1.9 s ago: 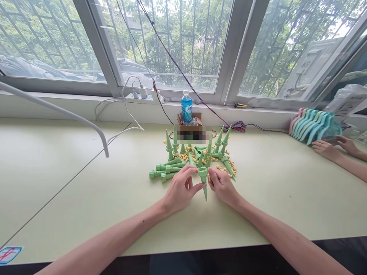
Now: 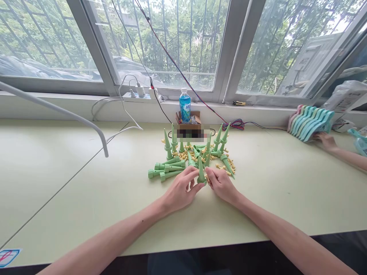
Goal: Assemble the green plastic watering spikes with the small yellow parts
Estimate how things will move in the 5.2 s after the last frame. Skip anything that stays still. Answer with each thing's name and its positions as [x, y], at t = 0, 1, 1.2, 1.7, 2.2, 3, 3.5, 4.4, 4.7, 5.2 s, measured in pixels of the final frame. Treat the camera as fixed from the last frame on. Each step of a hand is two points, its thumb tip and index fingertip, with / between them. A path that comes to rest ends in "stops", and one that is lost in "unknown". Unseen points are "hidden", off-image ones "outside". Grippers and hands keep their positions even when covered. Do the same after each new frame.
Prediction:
green plastic watering spike: [201, 173] [203, 179] [203, 181] [203, 179] [199, 176] [196, 179] stops
left hand: [203, 183]/[204, 180] [201, 172]/[195, 186] [203, 176]/[195, 186] [205, 181]/[201, 177] [201, 175]/[198, 174] [202, 174]/[195, 180] [202, 175]/[197, 174] stops
right hand: [206, 168]/[211, 183] [206, 168]/[209, 180] [205, 169]/[211, 180] [208, 168]/[212, 184] [204, 171]/[208, 181] [202, 176]/[208, 184] stops

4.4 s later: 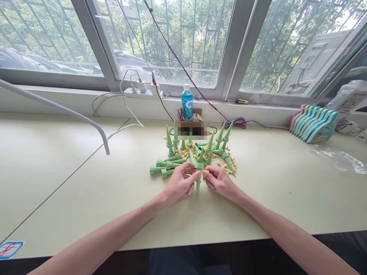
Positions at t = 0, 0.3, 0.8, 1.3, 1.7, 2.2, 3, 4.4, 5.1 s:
green plastic watering spike: [199, 176] [199, 175] [198, 177] [198, 173] [198, 171] [197, 175] [196, 178] [197, 167] [197, 170]
left hand: [203, 172]/[196, 173] [204, 172]/[197, 172] [203, 170]/[196, 173] [199, 165]/[197, 165] [205, 176]/[204, 170] [204, 176]/[207, 173] [203, 179]/[206, 183] [198, 173]/[198, 170] [194, 165]/[182, 177]
right hand: [203, 172]/[207, 181] [204, 170]/[208, 180] [203, 172]/[207, 182] [204, 168]/[209, 181] [205, 166]/[213, 181] [205, 168]/[213, 181] [204, 170]/[215, 182] [219, 155]/[221, 163] [219, 162]/[216, 161]

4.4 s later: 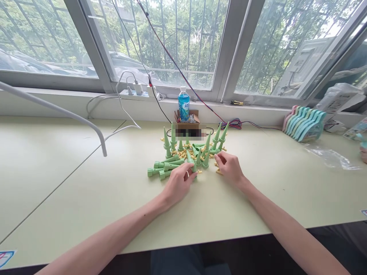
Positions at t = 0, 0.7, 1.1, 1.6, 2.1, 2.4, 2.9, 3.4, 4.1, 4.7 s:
small yellow screw cap: hidden hidden hidden hidden [217, 152] [207, 164] [205, 169] [205, 168] [205, 170] [203, 172]
left hand: [195, 173]/[195, 170] [191, 166]/[180, 178] [191, 168]/[192, 165] [196, 174]/[195, 160] [195, 177]/[195, 164] [194, 176]/[195, 167] [196, 171]/[196, 170] [197, 176]/[197, 171] [196, 173]/[192, 177] [198, 172]/[194, 177]
right hand: [216, 155]/[218, 163] [216, 162]/[213, 162] [217, 163]/[214, 163] [216, 159]/[215, 163] [216, 154]/[218, 159] [208, 164]/[210, 167] [207, 164]/[205, 170] [207, 166]/[206, 170] [207, 169]/[207, 172] [202, 173]/[202, 173]

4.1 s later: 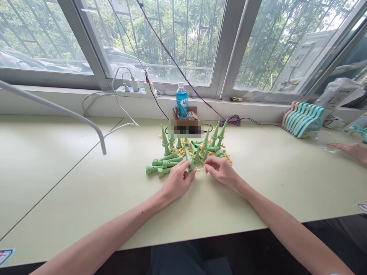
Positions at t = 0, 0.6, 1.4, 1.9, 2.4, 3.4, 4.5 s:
right hand: [205, 166]/[205, 169] [201, 170]/[201, 170] [199, 171]/[198, 172] [199, 171]/[198, 170] [199, 171]/[198, 171] [200, 169]/[200, 174] [200, 168]/[202, 177]

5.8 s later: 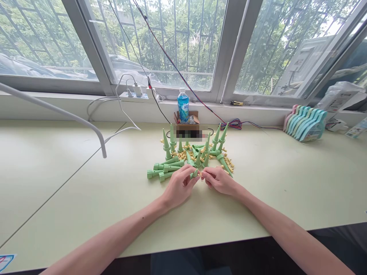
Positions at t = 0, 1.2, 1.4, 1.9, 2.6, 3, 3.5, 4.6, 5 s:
right hand: [202, 173]/[203, 182] [202, 173]/[204, 184] [201, 173]/[201, 179] [202, 175]/[202, 180] [202, 174]/[201, 175] [202, 174]/[203, 179] stops

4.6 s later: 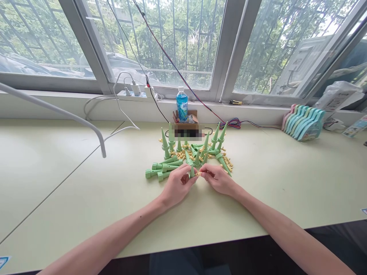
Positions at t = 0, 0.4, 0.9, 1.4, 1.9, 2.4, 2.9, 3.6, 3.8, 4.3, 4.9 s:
green plastic watering spike: [192, 172] [193, 173] [193, 172] [193, 172] [194, 171] [198, 173] [200, 174] stops
small yellow valve: [198, 174] [199, 175] [198, 174] [199, 175] [199, 177] hidden hidden hidden [206, 184] stops
small yellow screw cap: [200, 174] [200, 175] [200, 174] [201, 175] [202, 177] hidden hidden hidden [207, 186] stops
left hand: [197, 177]/[196, 178] [197, 178]/[197, 180] [197, 176]/[197, 177] [195, 177]/[197, 174] [195, 177]/[197, 174] [199, 179]/[200, 174] [199, 183]/[203, 174] stops
right hand: [201, 173]/[202, 178] [201, 173]/[202, 179] [200, 172]/[202, 178] [202, 168]/[204, 175] [203, 168]/[213, 177] [200, 176]/[200, 172] [198, 179]/[203, 180] [200, 176]/[206, 179] [201, 175]/[206, 179] [203, 174]/[202, 174] [202, 172]/[206, 176]

